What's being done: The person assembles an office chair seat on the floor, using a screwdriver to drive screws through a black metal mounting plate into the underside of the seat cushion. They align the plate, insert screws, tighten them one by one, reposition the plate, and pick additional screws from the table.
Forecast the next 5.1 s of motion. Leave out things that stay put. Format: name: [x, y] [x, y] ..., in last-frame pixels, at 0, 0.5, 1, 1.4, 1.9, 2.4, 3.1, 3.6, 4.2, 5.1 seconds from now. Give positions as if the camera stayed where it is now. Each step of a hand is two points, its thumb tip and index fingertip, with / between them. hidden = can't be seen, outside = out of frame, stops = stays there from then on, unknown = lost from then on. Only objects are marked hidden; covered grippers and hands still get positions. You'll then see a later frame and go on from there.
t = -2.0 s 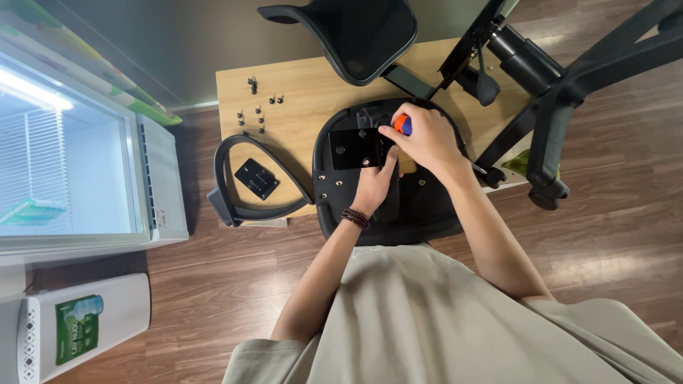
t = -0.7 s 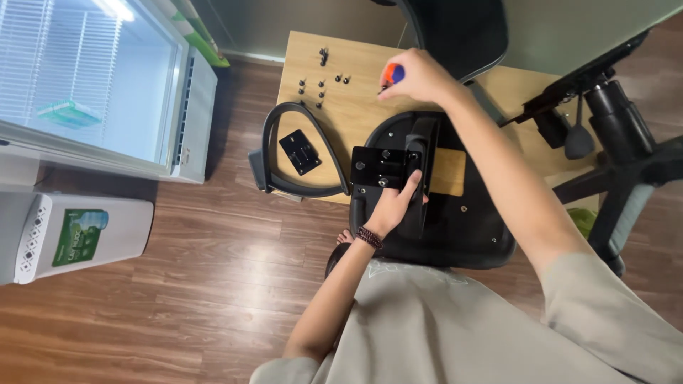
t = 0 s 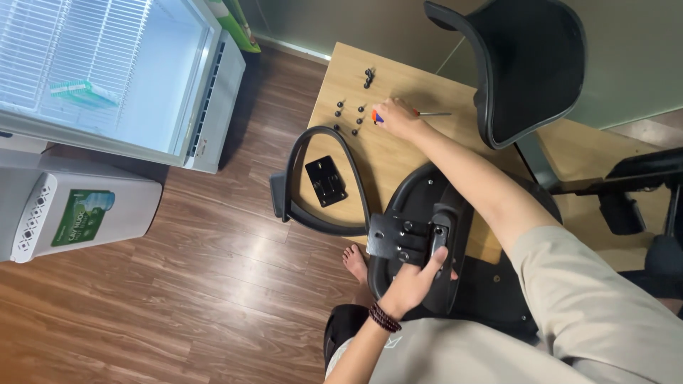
orange and blue screwdriver: [379, 116] [393, 95] [626, 242] outside outside [638, 377] [628, 375] outside outside outside
black metal mounting plate: [398, 238] [405, 233] [457, 241] [449, 237] [460, 232] [474, 246] stops
black loop armrest: [448, 251] [454, 247] [492, 261] [484, 260] [486, 270] [497, 285] stops
small black screw: [400, 128] [384, 116] stops
left hand: [443, 249]/[451, 269] [450, 244]/[455, 260] [502, 271]/[499, 272] [497, 261]/[492, 269] [479, 243]/[494, 273] [504, 259]/[503, 287] [505, 261]/[502, 287] [506, 262]/[504, 285] [503, 260]/[501, 294] [502, 260]/[501, 290]
right hand: [377, 125]/[378, 116] [383, 101]/[385, 86] [594, 234]/[652, 226] outside [621, 380]/outside [621, 371]/outside [614, 370]/outside outside outside outside

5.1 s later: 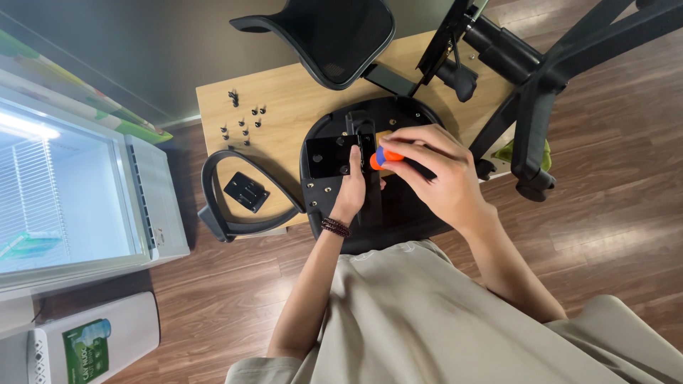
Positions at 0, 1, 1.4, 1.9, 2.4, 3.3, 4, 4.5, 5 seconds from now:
left hand: [352, 148]/[380, 173] [350, 151]/[378, 175] [353, 152]/[379, 173] [353, 152]/[380, 171] [355, 153]/[379, 173] [348, 153]/[378, 171] [350, 154]/[378, 174] [349, 153]/[378, 174] [352, 157]/[350, 147]
right hand: [389, 164]/[386, 138] [388, 167]/[399, 151] [381, 171]/[393, 155] [382, 170]/[395, 147] [388, 163]/[398, 145] [388, 165]/[385, 152] [389, 165]/[392, 148] [393, 166]/[396, 146] [383, 163]/[392, 151]

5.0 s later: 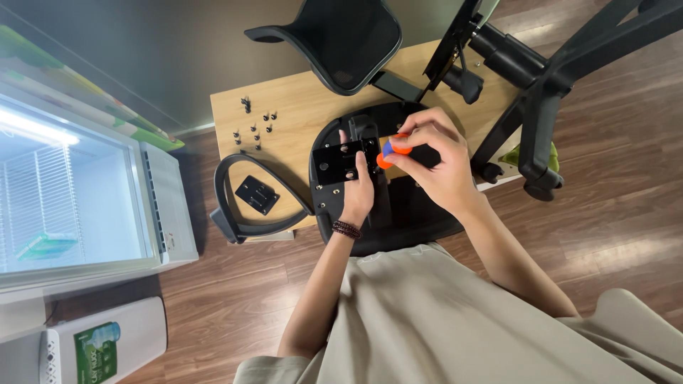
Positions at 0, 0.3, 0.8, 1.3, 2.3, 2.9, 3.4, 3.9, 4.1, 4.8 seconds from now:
left hand: [360, 154]/[357, 145] [364, 151]/[337, 127] [362, 152]/[339, 129] [363, 151]/[338, 129] [362, 150]/[340, 130] [361, 150]/[335, 130] [361, 150]/[338, 130] [362, 150]/[340, 127] [362, 150]/[340, 129] [364, 152]/[353, 137]
right hand: [390, 157]/[399, 144] [392, 156]/[395, 139] [393, 149]/[391, 128] [397, 142]/[389, 118] [391, 148]/[388, 129] [397, 144]/[401, 121] [386, 153]/[393, 130] [391, 148]/[401, 128] [391, 151]/[383, 127] [390, 167]/[394, 138]

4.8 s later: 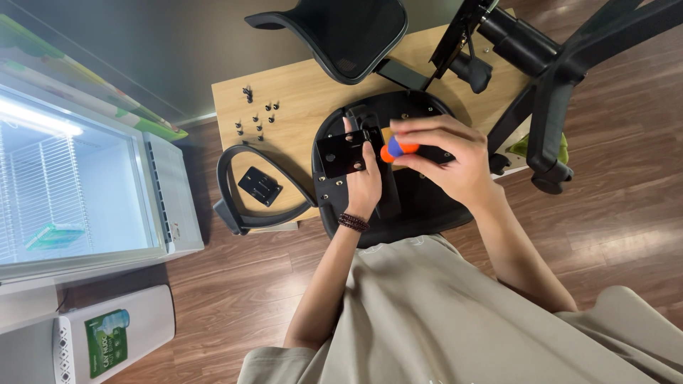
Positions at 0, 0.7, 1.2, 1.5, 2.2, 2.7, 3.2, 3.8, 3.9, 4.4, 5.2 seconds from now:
left hand: [369, 145]/[358, 131] [370, 145]/[347, 125] [369, 145]/[352, 129] [370, 144]/[348, 125] [372, 149]/[374, 149] [367, 146]/[342, 124] [369, 151]/[361, 139] [367, 147]/[343, 130] [368, 149]/[349, 133] [371, 150]/[345, 131] [369, 150]/[345, 127]
right hand: [396, 162]/[401, 132] [405, 147]/[403, 128] [404, 149]/[402, 131] [402, 147]/[385, 136] [399, 159]/[407, 129] [395, 152]/[403, 128] [399, 152]/[401, 134] [400, 152]/[408, 133] [401, 152]/[409, 134] [415, 140]/[413, 121] [409, 154]/[394, 122]

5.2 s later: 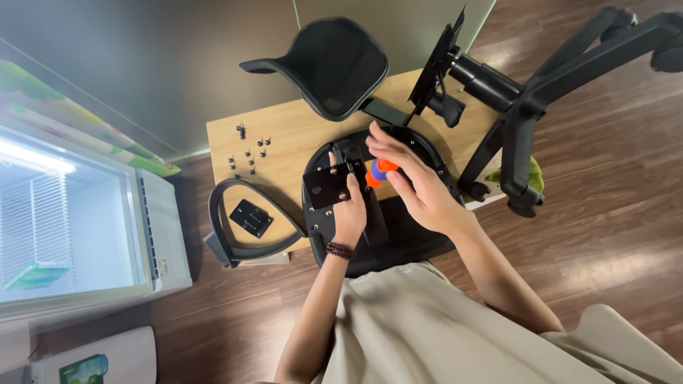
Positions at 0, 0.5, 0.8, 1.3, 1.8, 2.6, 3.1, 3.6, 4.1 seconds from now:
orange and blue screwdriver: [379, 171] [383, 166] [383, 165] [380, 169] [381, 168] [399, 158] [390, 194] [381, 194] [372, 148]
small black screw: hidden hidden hidden hidden hidden hidden hidden [359, 196] [339, 150]
left hand: [352, 176]/[329, 155] [354, 178]/[356, 182] [354, 178]/[360, 190] [353, 179]/[358, 185] [350, 177]/[326, 158] [356, 182]/[356, 181] [359, 191]/[354, 176] [350, 183]/[334, 164] [339, 184]/[325, 165]
right hand: [385, 179]/[370, 151] [384, 174]/[398, 136] [383, 173]/[390, 150] [380, 177]/[389, 146] [381, 175]/[388, 154] [405, 158]/[401, 147] [373, 202]/[370, 185] [364, 203]/[365, 195] [347, 154]/[352, 142]

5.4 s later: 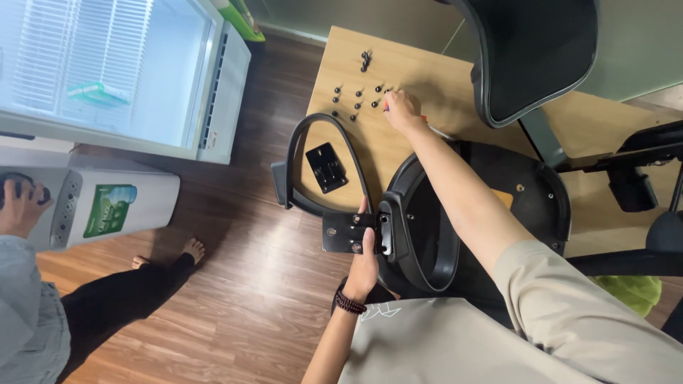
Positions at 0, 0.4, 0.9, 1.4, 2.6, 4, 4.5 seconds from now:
orange and blue screwdriver: [388, 109] [399, 123] [432, 208] [467, 230] [470, 239] [452, 220] [493, 262]
black metal mounting plate: [349, 233] [357, 229] [363, 220] [337, 185] [346, 172] [349, 193] [349, 193]
black loop armrest: [420, 226] [430, 226] [442, 235] [459, 257] [442, 274] [421, 257] [324, 166]
left hand: [369, 228]/[362, 201] [379, 227]/[371, 197] [389, 224]/[382, 191] [346, 207]/[343, 201] [352, 182]/[339, 183] [404, 235]/[396, 191] [291, 184]/[278, 174]
right hand: [386, 111]/[389, 107] [381, 140]/[384, 129] [434, 224]/[406, 201] [460, 240]/[437, 219] [457, 246]/[439, 224] [433, 229]/[429, 195] [466, 259]/[467, 239]

